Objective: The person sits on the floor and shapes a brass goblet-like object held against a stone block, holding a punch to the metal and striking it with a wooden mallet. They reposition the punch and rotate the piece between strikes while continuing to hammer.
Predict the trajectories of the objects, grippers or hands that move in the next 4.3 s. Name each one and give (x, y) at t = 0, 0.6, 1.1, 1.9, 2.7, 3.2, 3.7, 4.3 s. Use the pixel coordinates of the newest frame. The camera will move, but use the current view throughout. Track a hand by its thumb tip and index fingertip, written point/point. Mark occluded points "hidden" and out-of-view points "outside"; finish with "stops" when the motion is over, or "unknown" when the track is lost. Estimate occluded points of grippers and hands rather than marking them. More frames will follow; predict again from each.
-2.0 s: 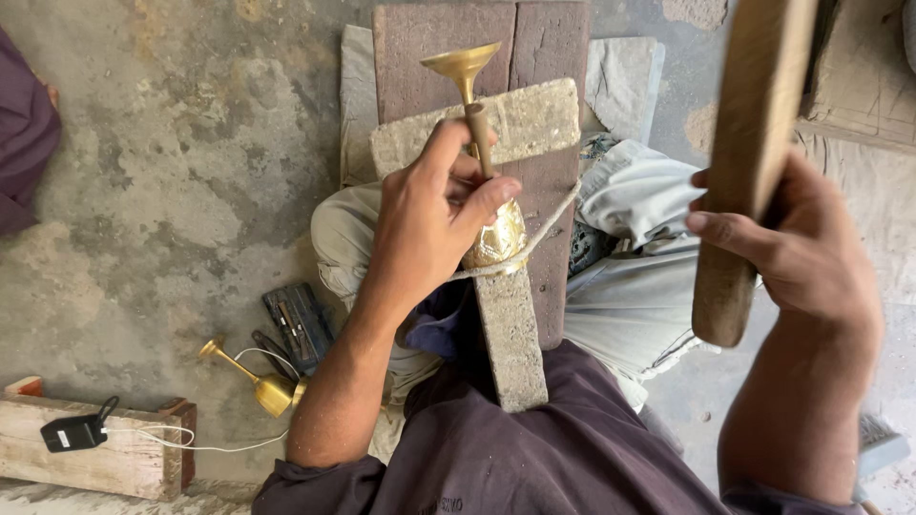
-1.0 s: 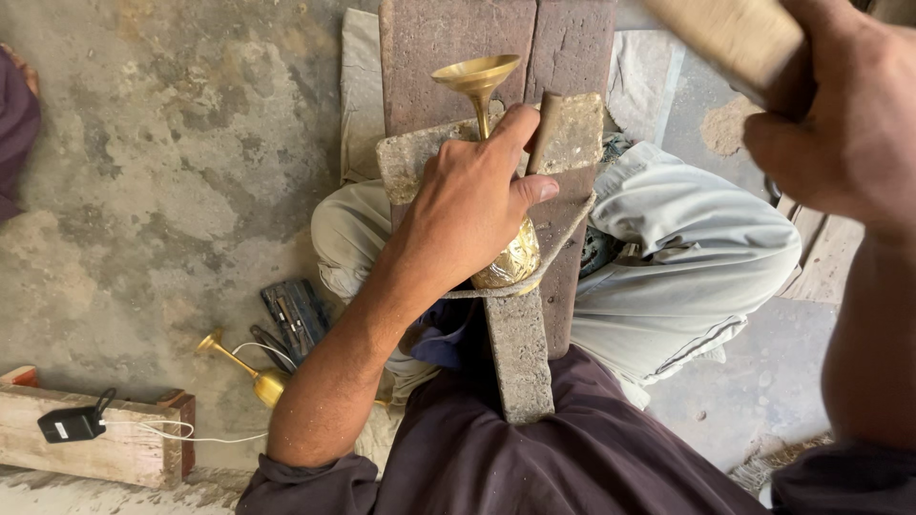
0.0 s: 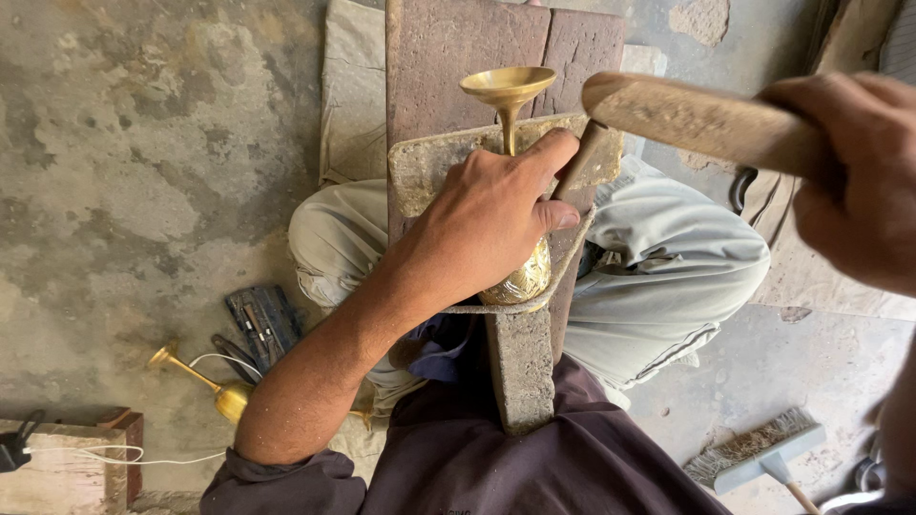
metal punch: (578, 160) (598, 176) (602, 177) (606, 184) (605, 198) (596, 208) (589, 221) (517, 197)
wooden mallet stick: (737, 132) (755, 145) (841, 97) (869, 107) (868, 123) (814, 191) (911, 134) (750, 210)
left hand: (579, 215)/(565, 166) (590, 232)/(579, 179) (591, 231)/(587, 183) (591, 241)/(590, 188) (594, 242)/(593, 205) (585, 253)/(594, 210) (581, 267)/(582, 222) (538, 239)/(530, 211)
right hand: (811, 167)/(779, 98) (826, 195)/(802, 115) (798, 201)/(840, 109) (826, 218)/(872, 128) (865, 227)/(869, 137) (865, 242)/(867, 154) (862, 229)/(851, 156) (781, 231)/(787, 168)

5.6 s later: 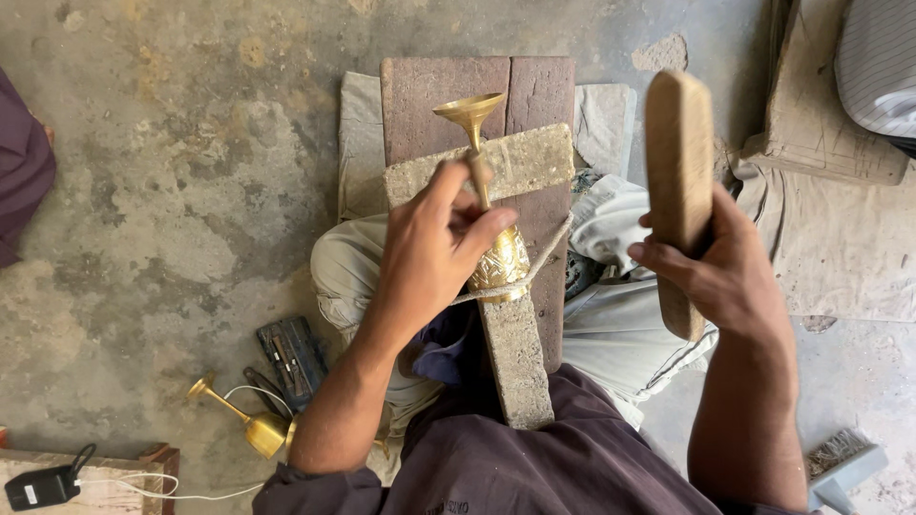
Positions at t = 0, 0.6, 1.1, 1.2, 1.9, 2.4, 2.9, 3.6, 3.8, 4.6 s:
metal punch: (479, 183) (531, 165) (541, 169) (542, 170) (556, 175) (566, 181) (568, 190) (572, 193) (576, 196) (571, 207)
wooden mallet stick: (681, 205) (730, 89) (665, 118) (706, 76) (742, 91) (756, 93) (740, 102) (724, 153) (733, 159) (739, 170)
left hand: (508, 212)/(487, 182) (547, 207)/(525, 171) (553, 213)/(537, 170) (549, 217)/(529, 179) (560, 224)/(541, 183) (568, 232)/(556, 190) (573, 238)/(563, 189) (573, 238)/(568, 194) (573, 243)/(566, 202) (571, 250)/(559, 214)
right hand: (637, 250)/(662, 191) (690, 151)/(725, 97) (707, 141)/(699, 89) (697, 139)/(722, 83) (734, 176)/(741, 99) (742, 177)/(740, 91) (756, 187)/(749, 111) (783, 178)/(749, 117) (787, 187)/(751, 124) (802, 202)/(758, 139)

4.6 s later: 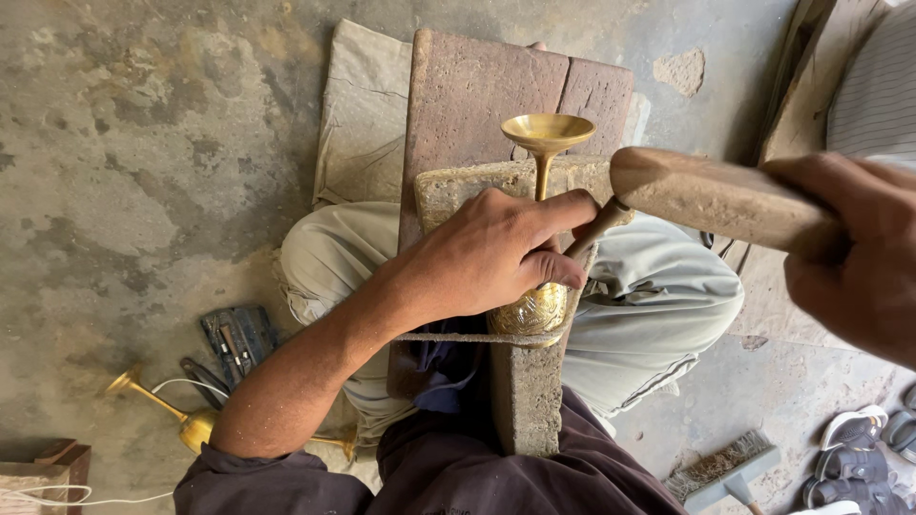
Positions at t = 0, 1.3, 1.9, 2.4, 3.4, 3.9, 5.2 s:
engraved brass goblet: (532, 302) (532, 302) (532, 302) (518, 285) (521, 267) (533, 302) (533, 302)
metal punch: (597, 229) (588, 234) (514, 206) (481, 292) (437, 262) (487, 198) (560, 193)
wooden mallet stick: (747, 206) (757, 210) (725, 251) (553, 225) (535, 195) (692, 223) (695, 122)
knotted off-white rope: (511, 339) (511, 339) (511, 339) (495, 310) (515, 342) stops
left hand: (590, 276)/(581, 234) (574, 278)/(575, 241) (533, 248)/(519, 226) (488, 321)/(473, 296) (466, 282)/(450, 267) (520, 241)/(499, 197) (559, 248)/(548, 194)
right hand: (800, 248)/(773, 179) (802, 247)/(796, 176) (723, 288)/(758, 213) (518, 259)/(565, 216) (517, 265)/(525, 194) (642, 266)/(669, 214) (730, 186)/(718, 124)

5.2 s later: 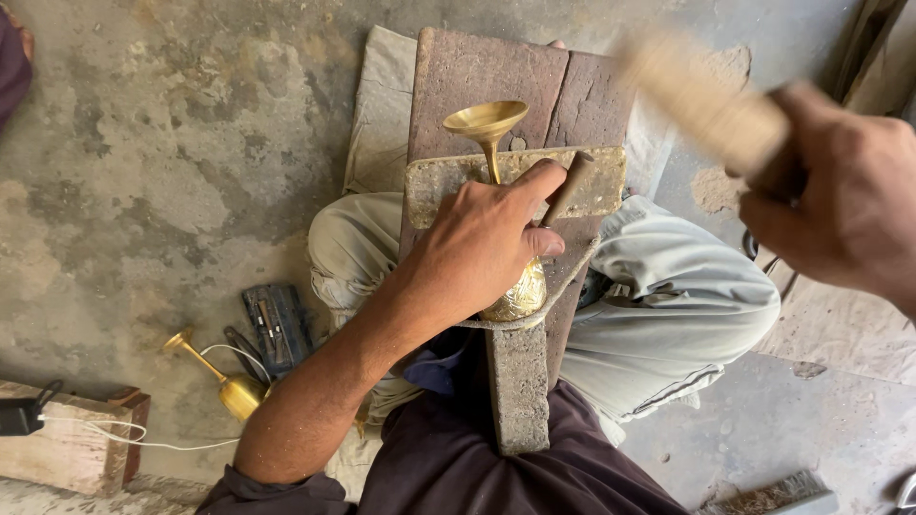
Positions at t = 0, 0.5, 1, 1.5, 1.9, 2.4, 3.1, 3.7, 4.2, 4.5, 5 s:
metal punch: (565, 189) (574, 188) (585, 194) (592, 203) (609, 205) (612, 211) (606, 221) (603, 233) (595, 235) (594, 234) (495, 240)
wooden mallet stick: (723, 122) (733, 149) (812, 113) (757, 177) (786, 177) (842, 163) (908, 129) (829, 192) (911, 147) (787, 216) (742, 251)
left hand: (563, 243)/(553, 189) (575, 242)/(560, 195) (578, 252)/(573, 201) (584, 257)/(581, 209) (596, 250)/(593, 216) (593, 256)/(596, 220) (586, 255)/(592, 230) (584, 273)/(616, 220) (580, 278)/(599, 230) (577, 275)/(593, 235) (517, 279)/(501, 252)
right hand: (760, 189)/(748, 124) (759, 200)/(766, 129) (776, 195)/(792, 133) (796, 209)/(793, 136) (835, 202)/(833, 137) (846, 228)/(840, 189) (839, 230)/(845, 192) (841, 234)/(844, 180) (869, 257)/(869, 206) (859, 245)/(848, 186) (690, 291)/(744, 249)

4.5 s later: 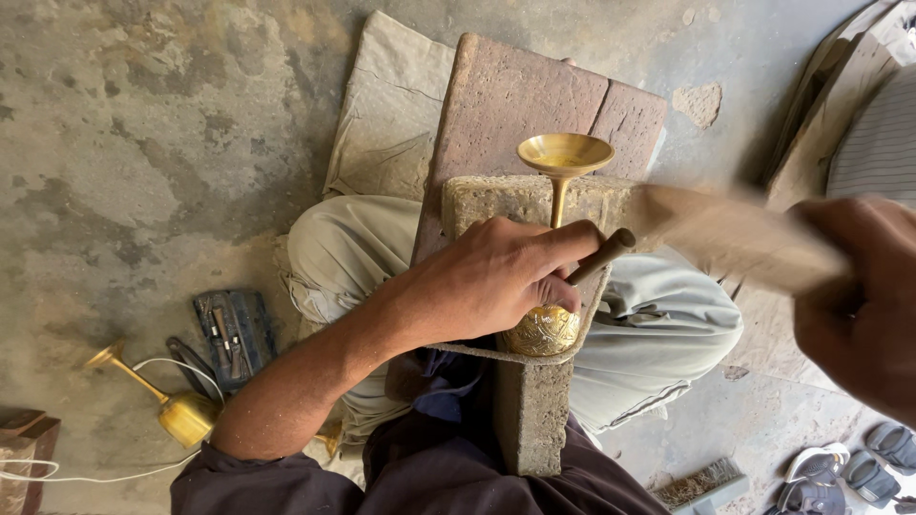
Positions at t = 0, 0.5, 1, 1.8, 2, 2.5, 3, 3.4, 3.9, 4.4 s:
metal punch: (601, 256) (507, 258) (507, 294) (555, 192) (568, 195) (577, 203) (576, 212) (575, 217) stops
wooden mallet stick: (759, 246) (730, 279) (584, 216) (735, 224) (722, 197) (741, 149) (687, 190) (721, 158) (698, 198) (707, 192)
knotted off-white rope: (521, 358) (521, 358) (519, 323) (524, 356) stops
left hand: (581, 295)/(603, 257) (528, 299)/(511, 270) (503, 309)/(495, 289) (563, 245)/(549, 202) (570, 246)/(559, 208) (573, 255)/(562, 210) (568, 265)/(555, 220) (571, 269)/(560, 227) (566, 273)/(556, 230) (564, 277)/(551, 231)
right hand: (818, 277)/(812, 225) (682, 314)/(731, 277) (547, 278)/(567, 203) (684, 286)/(723, 223) (715, 258)/(762, 186) (767, 199)/(752, 154) (744, 217)/(742, 154) (746, 214)/(737, 160) (748, 214)/(756, 157) (743, 212)/(751, 153)

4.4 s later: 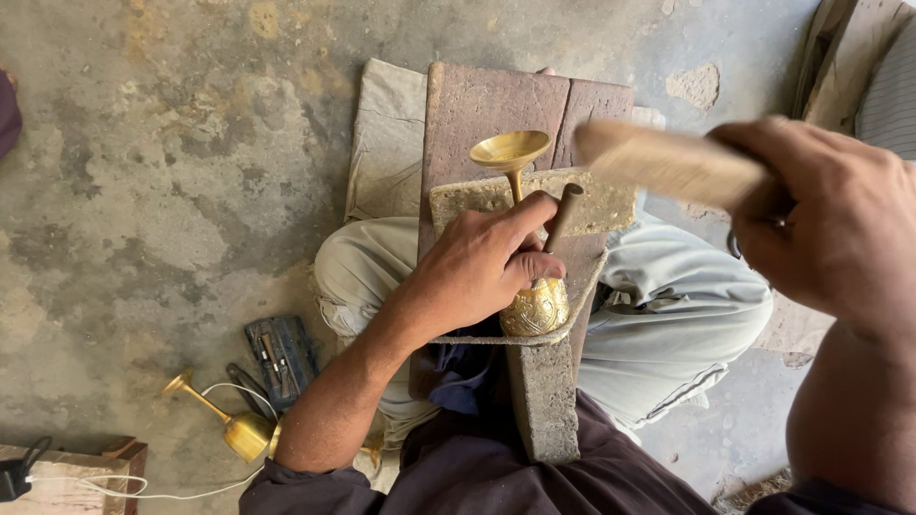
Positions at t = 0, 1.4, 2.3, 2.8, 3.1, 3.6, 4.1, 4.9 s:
engraved brass goblet: (535, 299) (535, 299) (535, 299) (535, 299) (535, 299) (535, 299) (543, 281) (596, 388)
metal punch: (563, 217) (557, 232) (438, 300) (462, 316) (443, 320) (436, 315) hidden hidden
wooden mallet stick: (697, 172) (732, 170) (706, 327) (601, 289) (599, 287) (580, 346) hidden hidden
grey stone block: (545, 396) (545, 396) (545, 396) (545, 396) (545, 396) (545, 396) (556, 378) (591, 408)
knotted off-white rope: (520, 340) (520, 340) (520, 340) (520, 340) (520, 340) (520, 340) (534, 284) (563, 420)
left hand: (565, 271)/(548, 230) (553, 277)/(542, 240) (462, 320)/(446, 303) (483, 339)/(467, 315) (466, 341)/(449, 319) (442, 321)/(438, 304) (527, 207)/(468, 186) (570, 359)/(529, 321)
right hand: (738, 185)/(733, 127) (725, 192)/(748, 128) (669, 341)/(707, 328) (578, 316)/(615, 277) (575, 310)/(610, 270) (569, 336)/(596, 294) (521, 391)/(561, 305) (526, 389)/(580, 320)

